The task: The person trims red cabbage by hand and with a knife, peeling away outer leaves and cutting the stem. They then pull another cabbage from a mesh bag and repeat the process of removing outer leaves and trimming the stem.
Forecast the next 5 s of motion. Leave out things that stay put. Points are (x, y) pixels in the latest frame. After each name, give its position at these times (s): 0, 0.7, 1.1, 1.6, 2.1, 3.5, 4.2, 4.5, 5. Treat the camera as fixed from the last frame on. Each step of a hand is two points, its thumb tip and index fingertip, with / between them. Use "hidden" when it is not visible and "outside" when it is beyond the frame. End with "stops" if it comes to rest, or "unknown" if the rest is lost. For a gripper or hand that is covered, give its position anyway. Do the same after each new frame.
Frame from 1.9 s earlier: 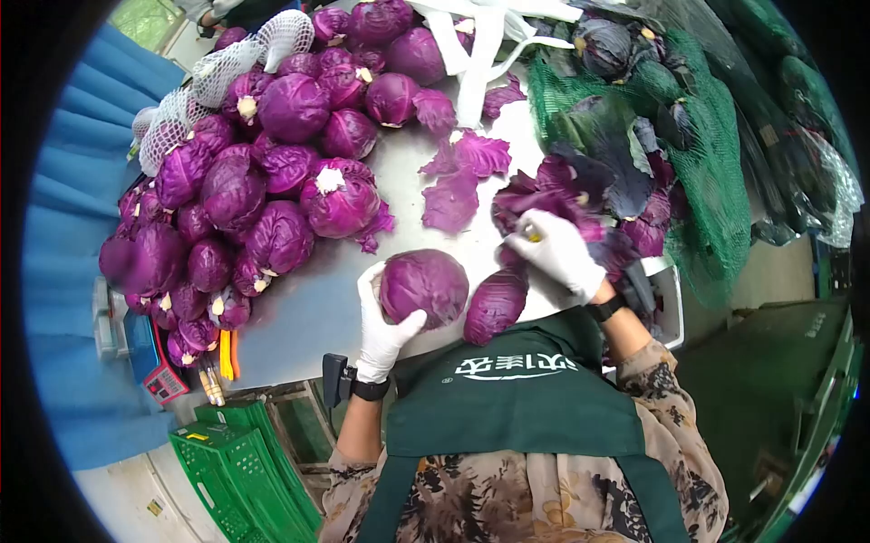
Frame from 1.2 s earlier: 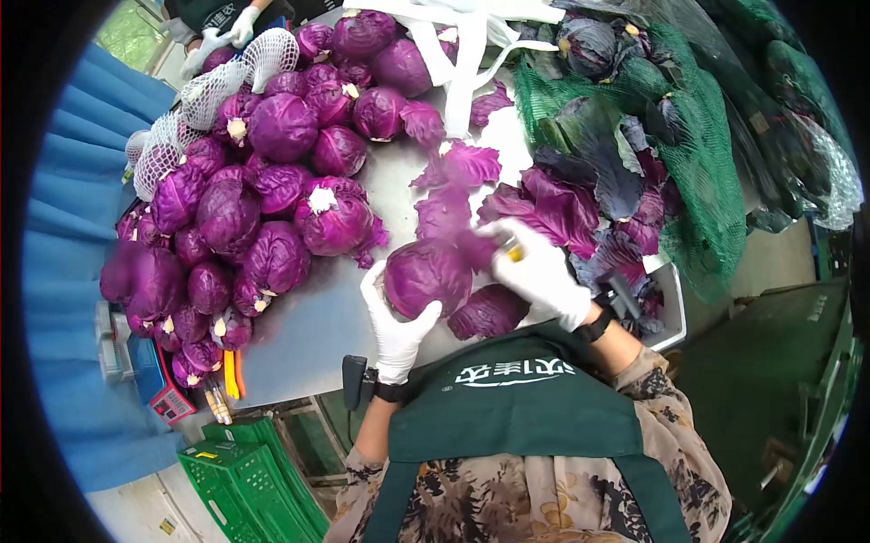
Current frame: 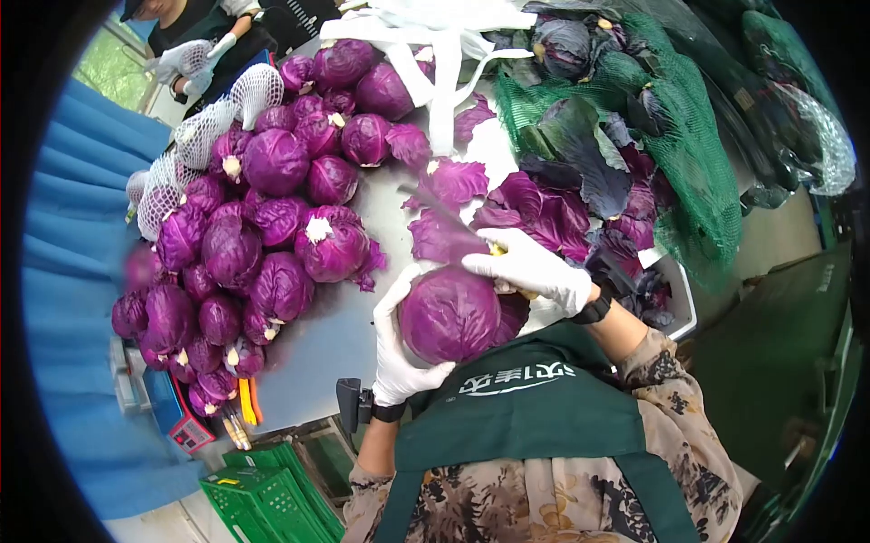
trimmed red cabbage: (449, 315) (453, 306) (414, 296) (427, 288) (428, 287) (403, 251) (412, 247) (422, 255) (431, 278)
yellow-handled knife: (466, 229) (499, 217) (556, 209) (470, 239) (472, 234) (484, 231) (484, 199) (479, 208) (484, 229)
left hand: (466, 360)/(409, 279) (476, 341)/(410, 279) (401, 325)/(383, 280) (375, 291)/(412, 275) (433, 318)/(386, 262) (391, 284)/(372, 252) (380, 274)/(388, 245) (362, 264)/(412, 237) (430, 331)/(380, 242)
right hand: (462, 264)/(472, 260) (484, 254)/(493, 256) (521, 217)/(540, 171) (463, 269)/(457, 256) (471, 274)/(467, 256) (497, 234)/(467, 249) (488, 241)/(471, 219) (474, 244)/(463, 220) (475, 288)/(468, 226)

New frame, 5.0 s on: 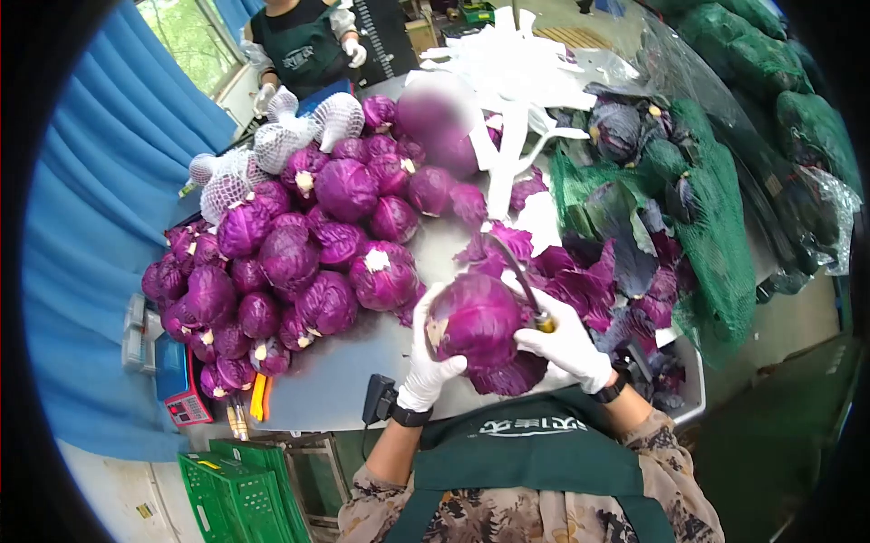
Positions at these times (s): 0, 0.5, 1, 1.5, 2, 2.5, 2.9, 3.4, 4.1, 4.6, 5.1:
trimmed red cabbage: (474, 322) (480, 332) (479, 339) (481, 337) (469, 336) (468, 350) (473, 337) (483, 343) (498, 353) (510, 353) (494, 362)
yellow-handled knife: (526, 289) (501, 324) (485, 330) (478, 319) (496, 305) (545, 253) (504, 331) (510, 330) (559, 254) (511, 336) (511, 303)
left hand: (468, 364)/(436, 283) (501, 350)/(449, 305) (501, 358)/(449, 302) (504, 357)/(453, 306) (484, 360)/(435, 314) (466, 353)/(451, 324) (477, 336)/(452, 315) unknown
right hand: (510, 337)/(512, 285) (516, 349)/(514, 309) (505, 343)/(508, 302) (501, 339)/(502, 298) (506, 321)/(500, 300) (550, 272)/(539, 277) (494, 357)/(507, 297) (514, 354)/(507, 310) (569, 277)/(566, 264) (531, 345)/(518, 326) (508, 333)/(509, 339)

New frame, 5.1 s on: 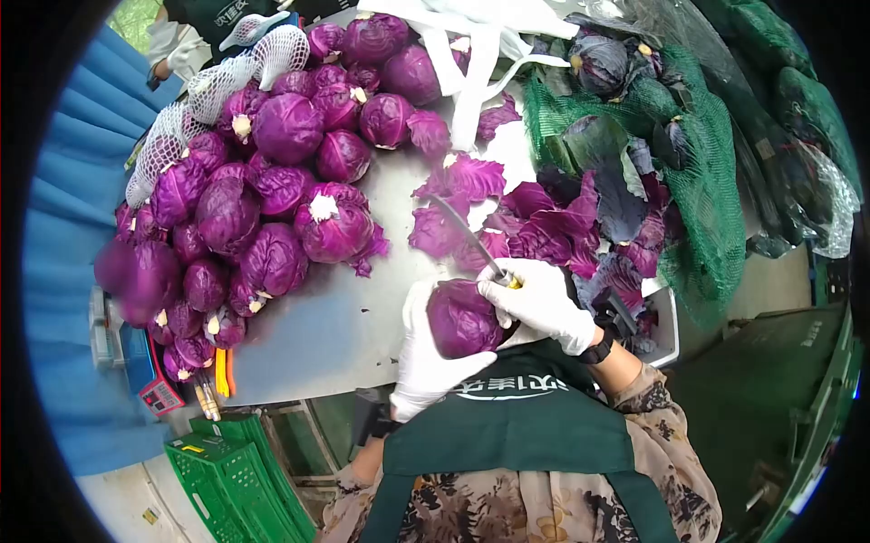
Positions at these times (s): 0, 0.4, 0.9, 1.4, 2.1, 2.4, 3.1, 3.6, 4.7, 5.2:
trimmed red cabbage: (465, 319) (461, 316) (432, 303) (432, 300) (401, 290) (401, 282) (426, 274) (430, 277) (447, 279) (444, 275)
yellow-handled knife: (483, 251) (570, 205) (455, 269) (519, 265) (475, 223) (419, 352) (487, 236) (484, 233) (480, 249) (457, 275)
left hand: (487, 353)/(431, 281) (470, 341)/(422, 279) (449, 331)/(390, 260) (422, 311)/(387, 264) (362, 317)/(369, 254) (399, 327)/(357, 244) (401, 310)/(378, 248) (429, 311)/(380, 232) (471, 311)/(407, 253) (468, 303)/(407, 245)
right hand: (480, 287)/(482, 294) (549, 222)/(546, 229) (469, 293)/(482, 273) (494, 262)/(505, 258) (458, 287)/(453, 237) (449, 350)/(421, 336) (461, 292)/(467, 244) (481, 255)/(461, 248) (493, 286)/(493, 271) (482, 297)/(482, 245)

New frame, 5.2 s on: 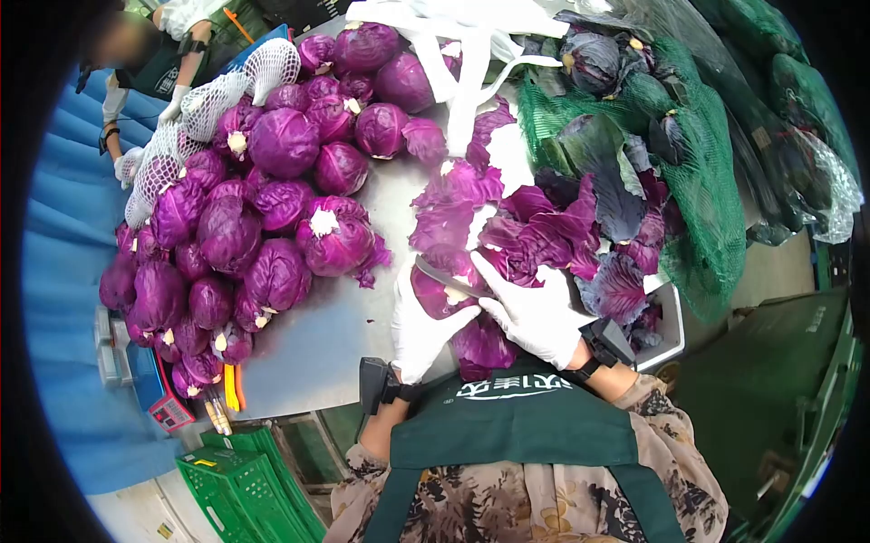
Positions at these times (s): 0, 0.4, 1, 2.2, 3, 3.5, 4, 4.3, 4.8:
trimmed red cabbage: (447, 284) (447, 283) (426, 302) (463, 309) (490, 317) (493, 314) (472, 311) (469, 315) (462, 321)
yellow-handled knife: (459, 284) (448, 268) (418, 296) (471, 312) (457, 285) (519, 274) (476, 291) (487, 283) (528, 257)
left hand: (472, 310)/(409, 256) (476, 308)/(411, 261) (435, 310)/(402, 268) (479, 330)/(442, 265) (504, 345)/(468, 279) (503, 346)/(470, 271) (480, 339)/(449, 269) (476, 342)/(446, 273) (471, 336)/(445, 280)
right hand: (486, 304)/(483, 253) (473, 293)/(470, 252) (459, 313)/(450, 281) (496, 308)/(488, 296) (487, 316)/(486, 289) (505, 294)/(506, 286) (496, 316)/(489, 283) (500, 301)/(507, 291) (513, 282)/(521, 238)

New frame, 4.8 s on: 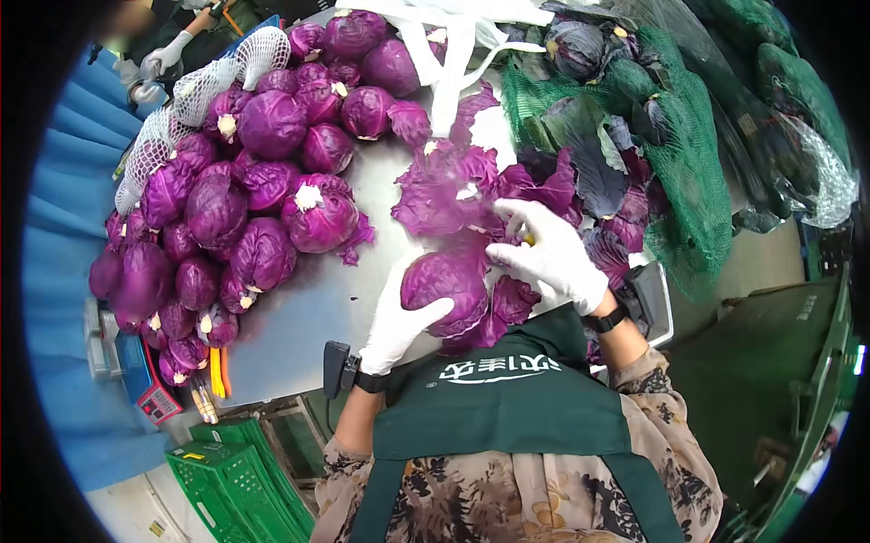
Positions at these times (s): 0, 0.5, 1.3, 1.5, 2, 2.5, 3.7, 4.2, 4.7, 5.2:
trimmed red cabbage: (444, 292) (413, 275) (409, 257) (377, 247) (291, 196) (225, 116) (209, 134) stops
yellow-handled knife: (510, 227) (469, 235) (472, 243) (485, 261) (506, 215) (489, 236) (600, 304) (681, 306) (652, 215) (683, 345)
heap of purple cabbage leaves: (527, 197) (527, 197) (527, 197) (527, 197) (527, 197) (527, 197) (580, 263) (609, 317) (609, 333) (609, 333)
dark green outer leaves: (585, 152) (585, 152) (585, 152) (585, 152) (585, 152) (585, 152) (585, 152) (585, 152) (593, 179) (639, 234)
left hand: (453, 307)/(427, 253) (367, 276)/(389, 248) (359, 259)/(381, 238) (326, 257)/(365, 232) (242, 210)/(248, 183) (231, 143)/(206, 107) (542, 323)/(585, 264) (649, 329)/(672, 296) (591, 191)/(572, 143) (651, 347)/(687, 304)
right hand: (495, 251)/(503, 209) (463, 282)/(456, 227) (484, 296)/(474, 277) (497, 314)/(488, 300) (503, 253)/(497, 231) (492, 275)/(483, 272) (605, 297)/(588, 308) (677, 327)/(660, 327) (656, 211)/(640, 226) (688, 347)/(674, 355)

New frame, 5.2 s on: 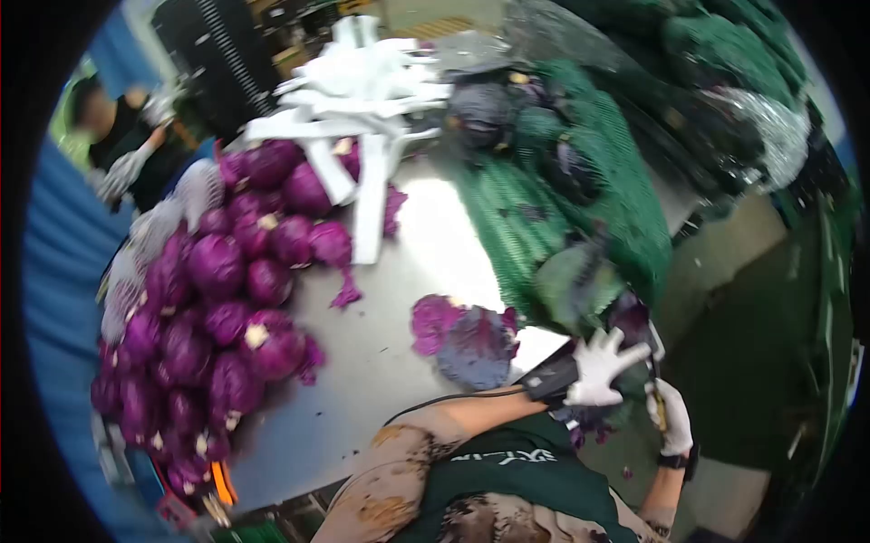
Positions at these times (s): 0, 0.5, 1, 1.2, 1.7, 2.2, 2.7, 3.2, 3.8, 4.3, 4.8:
yellow-handled knife: (654, 380) (570, 297) (424, 229) (473, 283) (652, 375) (577, 263) (651, 371) (615, 143) (605, 121) (617, 168) (658, 165)
white foam sleeve strip: (368, 206) (368, 206) (378, 223) (396, 278) (479, 331) (426, 262) (292, 178) (282, 193) stops
green mesh bag: (578, 204) (578, 204) (578, 204) (578, 204) (578, 204) (578, 204) (578, 204) (578, 204) (541, 181) (515, 222) (562, 246)
dark green outer leaves: (582, 285) (585, 266) (585, 266) (585, 266) (585, 266) hidden hidden hidden hidden hidden hidden
curled purple cabbage leaf: (330, 244) (337, 243) (377, 315) (438, 350) (558, 373) hidden hidden hidden hidden hidden hidden
blue-gray cabbage leaf: (476, 348) (476, 348) (476, 348) (492, 365) hidden hidden hidden hidden hidden hidden hidden
ruffled purple cabbage leaf: (435, 323) (435, 323) (435, 323) (438, 317) (559, 332) (542, 326) stops
dark untrimmed cabbage: (481, 115) (481, 115) (481, 115) (481, 115) (481, 115) (481, 115) (481, 115) (481, 115) (481, 115) (448, 190) (410, 194)
left hand: (615, 397)/(644, 343) (360, 238)/(350, 214) (390, 338)/(366, 295) (443, 394)/(420, 342) (560, 387)/(566, 359) (432, 275)/(425, 252) (282, 181)/(278, 164) (382, 146)/(374, 117) (457, 186)/(452, 183) (377, 287)/(372, 285) (544, 226)/(542, 195)
right hand: (661, 380)/(646, 393) (578, 305)/(575, 304) (429, 236)/(430, 257) (489, 291)/(495, 318) (653, 391)/(644, 402) (576, 271)/(575, 290) (656, 387)/(651, 404) (595, 148)/(616, 130) (597, 135)/(598, 137) (595, 185)/(596, 194) (642, 174)/(642, 182)

